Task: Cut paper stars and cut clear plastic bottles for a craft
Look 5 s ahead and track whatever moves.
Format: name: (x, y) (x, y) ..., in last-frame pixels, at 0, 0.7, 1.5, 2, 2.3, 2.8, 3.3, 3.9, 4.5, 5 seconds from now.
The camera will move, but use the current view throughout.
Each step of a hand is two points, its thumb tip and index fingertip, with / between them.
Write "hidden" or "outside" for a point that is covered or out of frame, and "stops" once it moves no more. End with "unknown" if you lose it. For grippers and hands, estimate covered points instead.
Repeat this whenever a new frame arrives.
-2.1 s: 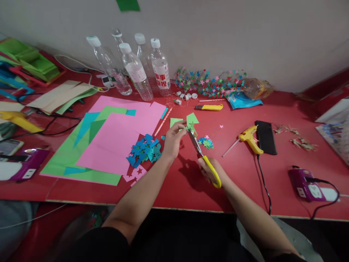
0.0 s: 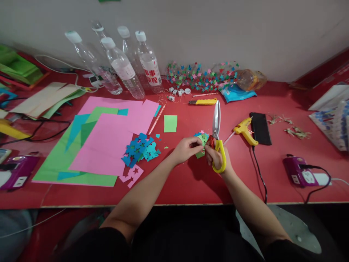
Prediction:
yellow-handled scissors: (218, 139) (202, 153) (202, 153) (201, 154) (201, 154) (207, 147) (228, 133) (230, 133) (232, 132) (228, 133)
green paper with star cutouts: (201, 146) (201, 146) (201, 146) (201, 146) (201, 146) (201, 146) (201, 146) (201, 146) (204, 145) (161, 143)
small green paper star: (204, 146) (180, 129) (178, 128) (177, 128) (177, 128) (178, 129) (199, 135) hidden hidden hidden
left hand: (204, 148)/(201, 150) (179, 132)/(176, 132) (178, 132)/(174, 133) (176, 132)/(173, 134) (176, 132)/(173, 134) (178, 131)/(175, 133) (199, 136)/(197, 140) (199, 131)/(199, 132) (201, 135)/(199, 135) (152, 132)/(148, 130)
right hand: (204, 144)/(208, 153) (200, 161)/(202, 166) (197, 159)/(203, 165) (195, 159)/(203, 166) (195, 159)/(203, 166) (200, 151)/(205, 157) (219, 133)/(219, 143) (220, 133)/(220, 143) (222, 132)/(222, 141) (218, 133)/(219, 142)

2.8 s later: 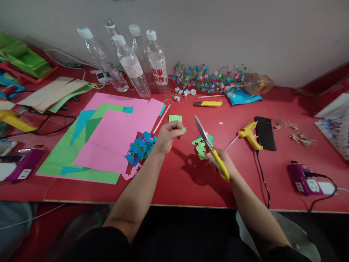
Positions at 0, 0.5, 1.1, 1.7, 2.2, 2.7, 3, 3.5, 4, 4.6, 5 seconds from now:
yellow-handled scissors: (212, 149) (234, 137) (236, 136) (238, 136) (234, 137) (229, 137) (231, 138) (228, 139) (224, 140) (219, 142) (219, 141)
green paper with star cutouts: (201, 147) (201, 147) (201, 147) (208, 147) (166, 143) (152, 150) (152, 150) (158, 159) (146, 199) (120, 250) (120, 250)
small green paper star: (184, 130) (203, 136) hidden hidden hidden hidden hidden hidden hidden hidden hidden
bunch of blue paper scraps: (140, 148) (140, 148) (140, 148) (140, 148) (140, 148) (140, 148) (140, 148) (145, 159) (122, 189) (129, 248) (129, 248)
pink paper scrap with star cutouts: (131, 172) (131, 172) (131, 172) (131, 172) (131, 172) (131, 172) (131, 172) (124, 177) (122, 214) hidden hidden
left hand: (184, 132)/(181, 134) (204, 138)/(202, 142) (203, 132)/(204, 134) (206, 137)/(204, 137) (158, 132)/(154, 129) (149, 137)/(149, 134) (186, 152)/(188, 147) (164, 157)/(160, 147) (162, 172)/(161, 152) (159, 167)/(161, 153) (161, 191)/(170, 173)
right hand: (205, 153)/(209, 159) (225, 136)/(224, 146) (226, 136)/(226, 146) (228, 135)/(227, 144) (224, 136)/(225, 145) (218, 137)/(218, 147) (221, 137)/(221, 146) (217, 140)/(219, 148) (213, 142)/(215, 149) (211, 144)/(212, 152) (209, 143)/(211, 151)

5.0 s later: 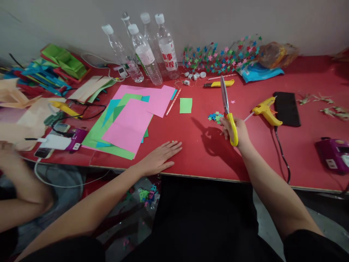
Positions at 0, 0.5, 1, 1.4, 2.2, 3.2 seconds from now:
yellow-handled scissors: (228, 114) (242, 108) (257, 105) (260, 105) (218, 119) (225, 92)
small green paper square: (186, 106) (186, 106) (186, 106) (186, 106) (185, 104) (193, 106)
left hand: (174, 162)/(182, 148) (176, 140)/(180, 136) (227, 118)/(224, 104) (234, 108)/(236, 106) (194, 117)/(193, 109) (184, 96)/(182, 88)
right hand: (218, 117)/(222, 125) (231, 110)/(234, 119) (243, 106)/(240, 116) (245, 105)/(241, 115) (221, 125)/(224, 121) (230, 95)/(230, 90)

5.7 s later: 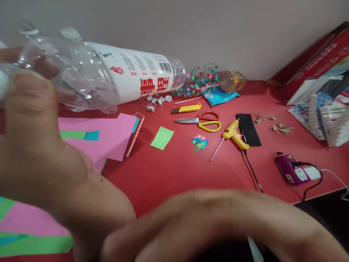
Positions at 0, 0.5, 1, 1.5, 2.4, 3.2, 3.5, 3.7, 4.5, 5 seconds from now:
clear bottle with red-lettered white label: hidden hidden hidden (168, 104) (172, 121) (170, 122) (165, 118) (170, 119) (169, 119) (170, 123)
yellow utility knife: (187, 108) (184, 108) (209, 125) (214, 116) (190, 147) (186, 149) (185, 152) (189, 149) (188, 150) (205, 138)

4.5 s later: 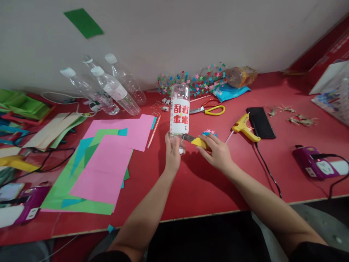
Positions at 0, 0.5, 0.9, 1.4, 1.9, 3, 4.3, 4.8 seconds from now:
clear bottle with red-lettered white label: (180, 115) (180, 118) (180, 119) (182, 119) (183, 119) (176, 117) (192, 122) (193, 122)
yellow utility knife: (197, 141) (211, 130) (207, 138) (206, 136) (201, 138) (201, 141) (214, 134) (220, 133)
left hand: (176, 135)/(174, 130) (175, 137)/(185, 136) (174, 134)/(185, 137) (175, 135)/(185, 136) (173, 134)/(185, 139) (169, 133)/(178, 137) (179, 136)/(190, 140) (179, 136)/(187, 138)
right hand: (199, 147)/(197, 138) (211, 133)/(209, 130) (204, 139)/(202, 137) (205, 137)/(205, 140) (202, 142)/(198, 135) (201, 145)/(197, 139) (216, 129)/(209, 132) (218, 129)/(215, 133)

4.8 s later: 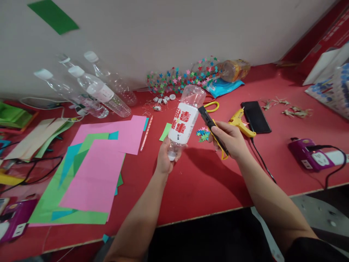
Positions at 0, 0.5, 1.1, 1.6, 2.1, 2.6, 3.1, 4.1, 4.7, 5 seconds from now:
clear bottle with red-lettered white label: (185, 121) (174, 116) (179, 118) (183, 119) (184, 121) (186, 123) (187, 127) (187, 155) (185, 133) (184, 139)
yellow utility knife: (213, 131) (196, 139) (197, 138) (198, 136) (202, 131) (210, 122) (244, 104) (200, 147) (204, 139) (215, 134)
left hand: (170, 137)/(180, 138) (167, 136)/(174, 137) (170, 136)/(177, 137) (170, 137)/(181, 141) (171, 138)/(184, 143) (172, 136)/(184, 143) (172, 138)/(178, 143) (160, 141)/(171, 146) (193, 151)/(185, 134) (182, 145)/(184, 138)
right hand: (211, 127)/(209, 131) (197, 143)/(193, 133) (199, 142)/(194, 133) (200, 141)/(195, 131) (203, 136)/(201, 126) (208, 125)/(208, 117) (234, 112)/(233, 105) (201, 146)/(205, 146) (199, 143)/(202, 145) (204, 139)/(208, 142)

